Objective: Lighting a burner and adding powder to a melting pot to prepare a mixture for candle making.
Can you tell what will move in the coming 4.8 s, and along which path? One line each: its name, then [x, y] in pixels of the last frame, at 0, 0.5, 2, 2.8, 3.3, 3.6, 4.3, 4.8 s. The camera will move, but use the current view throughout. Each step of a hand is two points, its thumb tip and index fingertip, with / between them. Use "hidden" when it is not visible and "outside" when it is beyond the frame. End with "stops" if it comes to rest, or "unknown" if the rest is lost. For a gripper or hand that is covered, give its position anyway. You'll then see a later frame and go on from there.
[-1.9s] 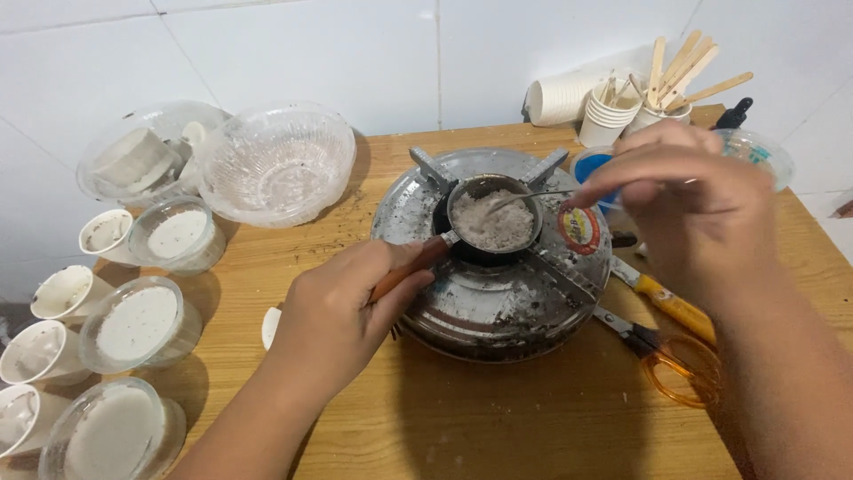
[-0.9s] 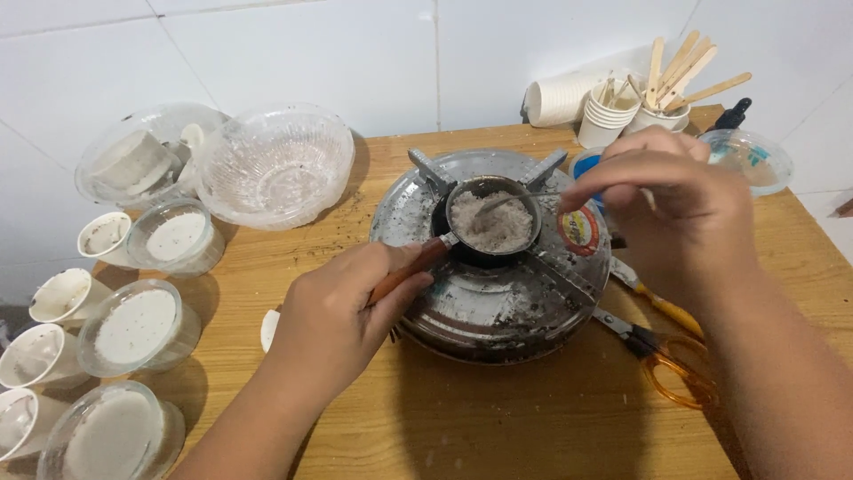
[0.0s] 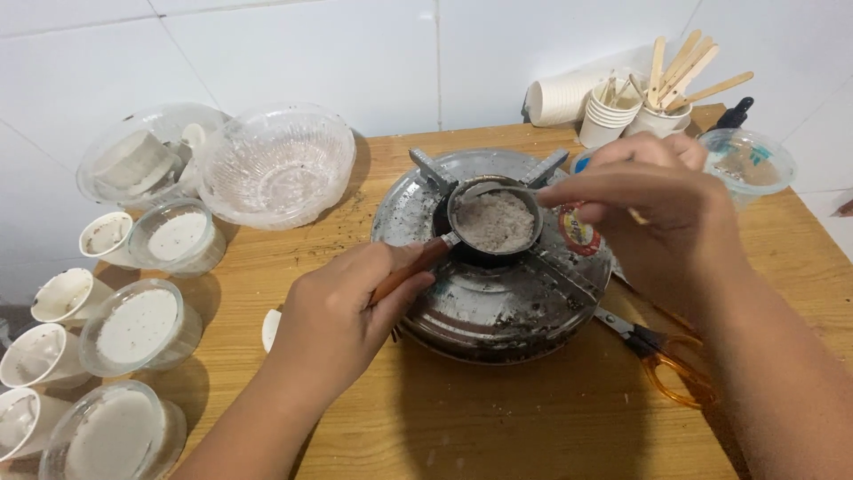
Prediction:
metal spoon: [528, 191] [516, 206] [528, 213] [536, 226] [545, 220] [542, 211] [534, 232] [556, 223]
left hand: [424, 279]/[429, 252] [422, 280]/[426, 253] [424, 278]/[415, 267] [422, 278]/[414, 271] [422, 279]/[417, 267] [424, 278]/[423, 262] [424, 281]/[423, 264] [424, 281]/[417, 270]
right hand: [578, 200]/[553, 198] [555, 220]/[535, 218] [577, 190]/[550, 223] [569, 205]/[556, 242] [584, 204]/[568, 238] [580, 192]/[564, 233] [567, 231]/[558, 261] [613, 217]/[595, 244]

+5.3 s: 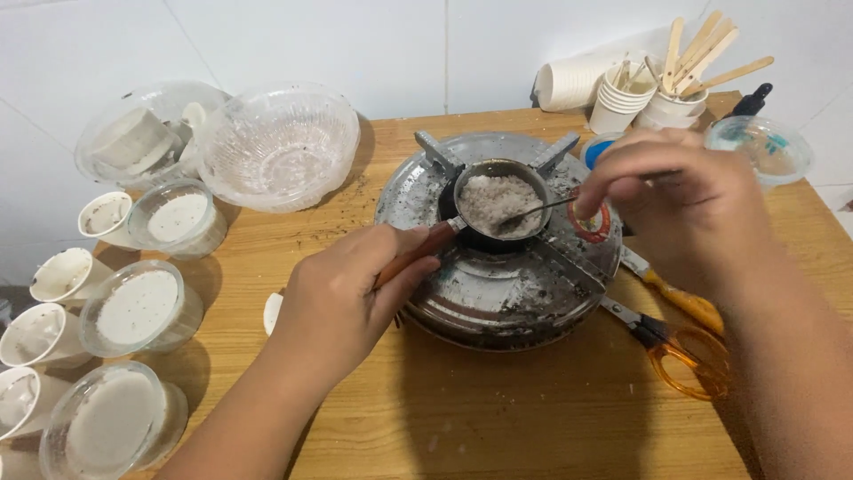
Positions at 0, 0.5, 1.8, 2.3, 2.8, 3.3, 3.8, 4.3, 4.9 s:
metal spoon: [565, 201] [553, 206] [564, 201] [559, 199] [553, 196] [534, 202] [544, 193] [566, 185] [559, 196]
left hand: [430, 263]/[431, 245] [425, 264]/[429, 244] [425, 264]/[421, 255] [425, 264]/[422, 251] [426, 265]/[418, 256] [426, 264]/[430, 246] [428, 265]/[429, 244] [427, 265]/[425, 246] [429, 265]/[424, 252]
right hand: [603, 176]/[588, 211] [572, 204]/[568, 235] [600, 192]/[583, 225] [619, 185]/[575, 222] [611, 197]/[571, 223] [597, 216]/[555, 222] [591, 187]/[567, 215] [654, 179]/[597, 207] [621, 178]/[584, 216]

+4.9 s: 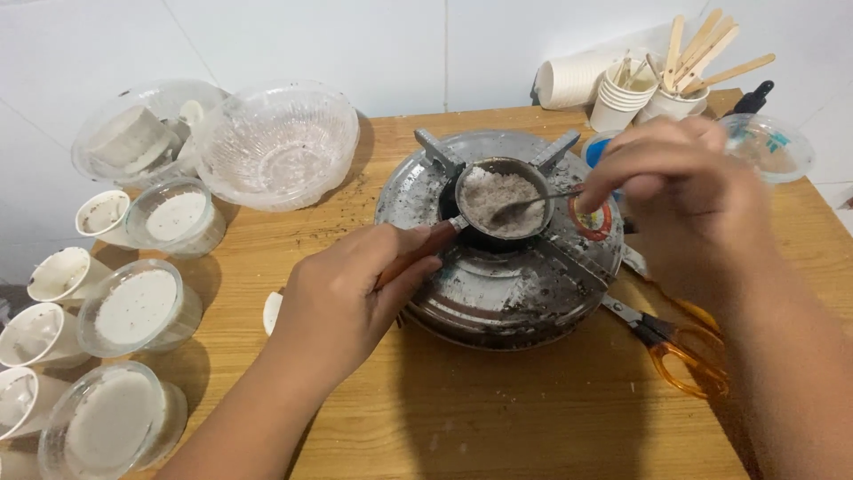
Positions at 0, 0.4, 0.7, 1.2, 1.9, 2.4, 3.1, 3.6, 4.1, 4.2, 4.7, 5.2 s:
metal spoon: [564, 195] [570, 177] [560, 189] [536, 176] [541, 178] [530, 185] [561, 200] [546, 193] [538, 209] [548, 195] [550, 175] [561, 169]
right hand: [627, 177]/[588, 215] [637, 174]/[593, 205] [619, 193]/[582, 220] [605, 177]/[556, 201] [594, 173]/[562, 197] [584, 196]/[552, 200] [610, 216]/[586, 228] [587, 209]/[560, 224] [583, 228]/[558, 238] [589, 219]/[563, 224] [590, 186]/[563, 201] [610, 169]/[581, 189]

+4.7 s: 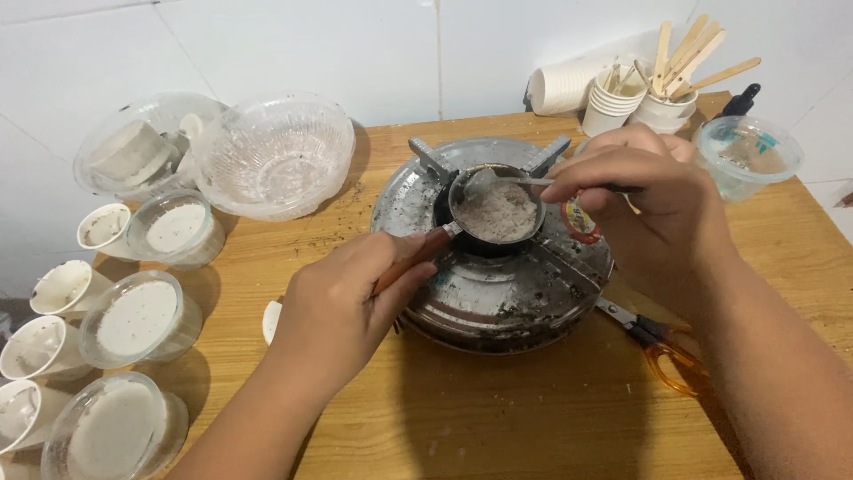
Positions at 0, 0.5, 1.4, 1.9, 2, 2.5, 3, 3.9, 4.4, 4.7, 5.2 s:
small metal melting pot with wooden handle: [494, 209] [495, 209] [495, 190] [490, 183] stops
metal spoon: [538, 181] [549, 175] [552, 166] [538, 189] [550, 174] [558, 164] [563, 161] [573, 159] [570, 154] [564, 162] [561, 159]
left hand: [426, 269]/[426, 254] [424, 270]/[419, 256] [430, 249]/[421, 237] [423, 239]/[416, 228] [423, 238]/[416, 231] [425, 241]/[421, 209] [413, 243]/[422, 211] stops
right hand: [577, 191]/[553, 206] [596, 174]/[569, 194] [597, 165]/[582, 184] [564, 195]/[553, 207] [582, 189]/[568, 187] [601, 151]/[576, 164] [589, 162]/[578, 169] [607, 129]/[593, 158] [604, 135]/[594, 159] [593, 145]/[581, 164] [597, 137]/[587, 161]

